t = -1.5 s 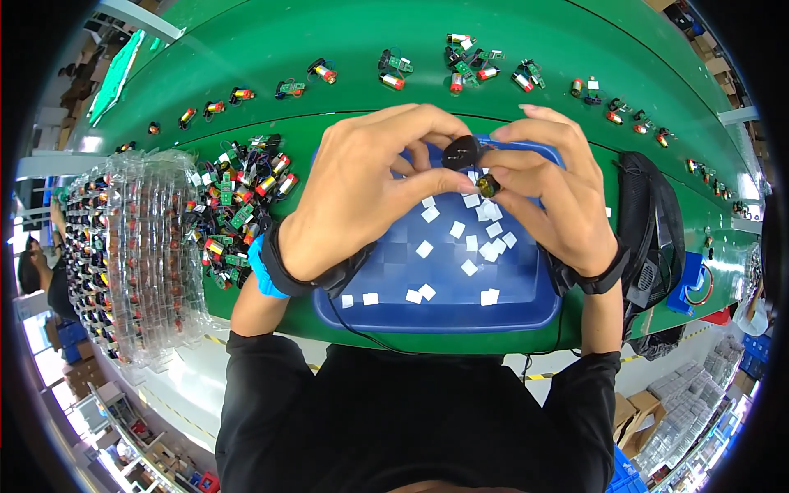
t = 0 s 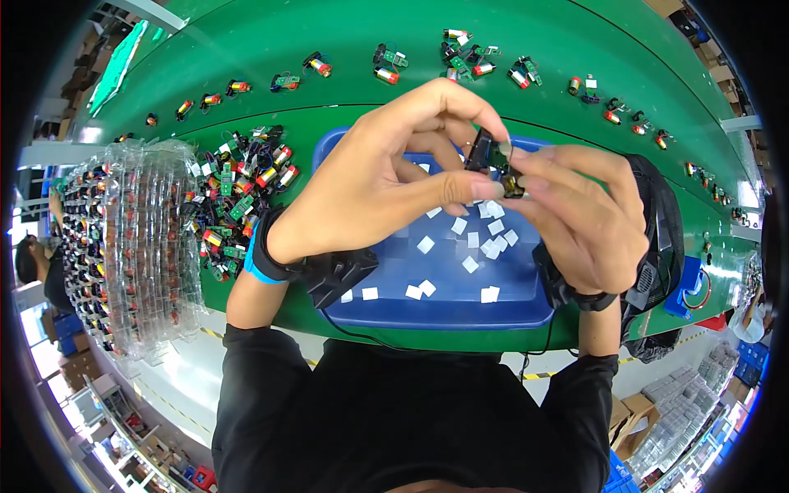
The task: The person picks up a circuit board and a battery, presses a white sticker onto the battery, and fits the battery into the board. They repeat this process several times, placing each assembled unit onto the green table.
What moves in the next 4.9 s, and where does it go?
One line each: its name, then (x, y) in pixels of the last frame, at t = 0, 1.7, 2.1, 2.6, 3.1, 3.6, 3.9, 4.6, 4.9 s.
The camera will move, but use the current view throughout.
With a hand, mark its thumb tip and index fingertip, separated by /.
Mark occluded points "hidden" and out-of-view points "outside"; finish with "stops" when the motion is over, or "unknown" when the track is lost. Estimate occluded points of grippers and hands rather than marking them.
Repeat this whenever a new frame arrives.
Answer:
circuit board with red and silver battery: (496, 165) (489, 205) (485, 212) (489, 214) (487, 209) (491, 130) (502, 140) (505, 156) (511, 161)
left hand: (482, 195)/(489, 131) (477, 217)/(483, 190) (477, 222)/(486, 195) (486, 225)/(487, 201) (478, 223)/(481, 193) (480, 147)/(498, 115) (487, 161)/(504, 113) (482, 175)/(497, 120) (478, 177)/(505, 128)
right hand: (517, 192)/(533, 174) (510, 200)/(512, 187) (515, 192)/(521, 181) (511, 207)/(508, 191) (499, 190)/(503, 181) (526, 176)/(545, 154) (512, 175)/(536, 144) (518, 168)/(515, 158) (517, 168)/(516, 165)

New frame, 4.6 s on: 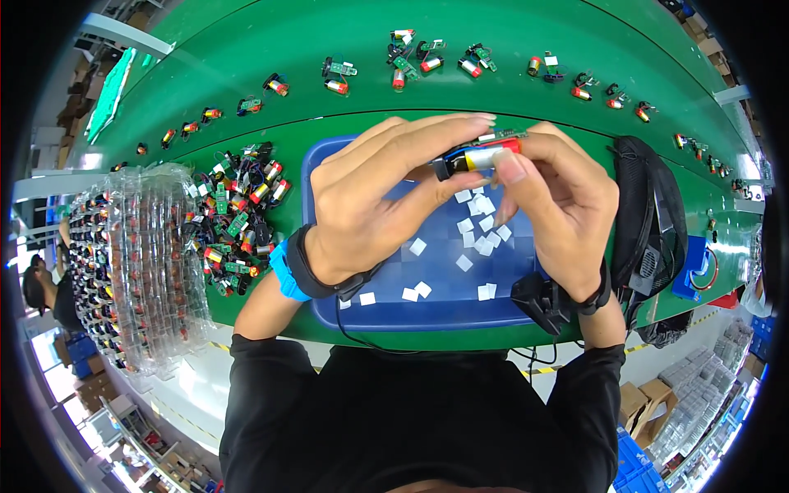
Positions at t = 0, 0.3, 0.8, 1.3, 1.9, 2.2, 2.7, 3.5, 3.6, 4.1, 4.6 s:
circuit board with red and silver battery: (478, 154) (484, 159) (477, 154) (467, 153) (482, 135) (483, 128) (485, 137) (282, 48) (299, 40) stops
bunch of circuit boards with batteries: (412, 57) (412, 57) (412, 57) (412, 57) (412, 57) (412, 57) (412, 57) (412, 57) (412, 57) (396, 56) (307, 70)
left hand: (460, 176)/(467, 118) (457, 178)/(475, 126) (463, 167)/(475, 122) (459, 153)/(473, 143) (462, 125)/(485, 146) (460, 137)/(469, 144) (460, 132)/(472, 157) (286, 46)/(288, 60) (305, 40)/(289, 49) (403, 78)/(381, 32) (353, 80)/(342, 47)
right hand: (493, 166)/(492, 155) (492, 166)/(492, 162) (490, 153)/(481, 162) (496, 166)/(500, 128) (528, 147)/(537, 119) (489, 169)/(494, 150) (487, 163)/(492, 155) (479, 137)/(480, 114) (491, 114)/(492, 84) (422, 86)/(419, 35) (350, 87)/(348, 54)

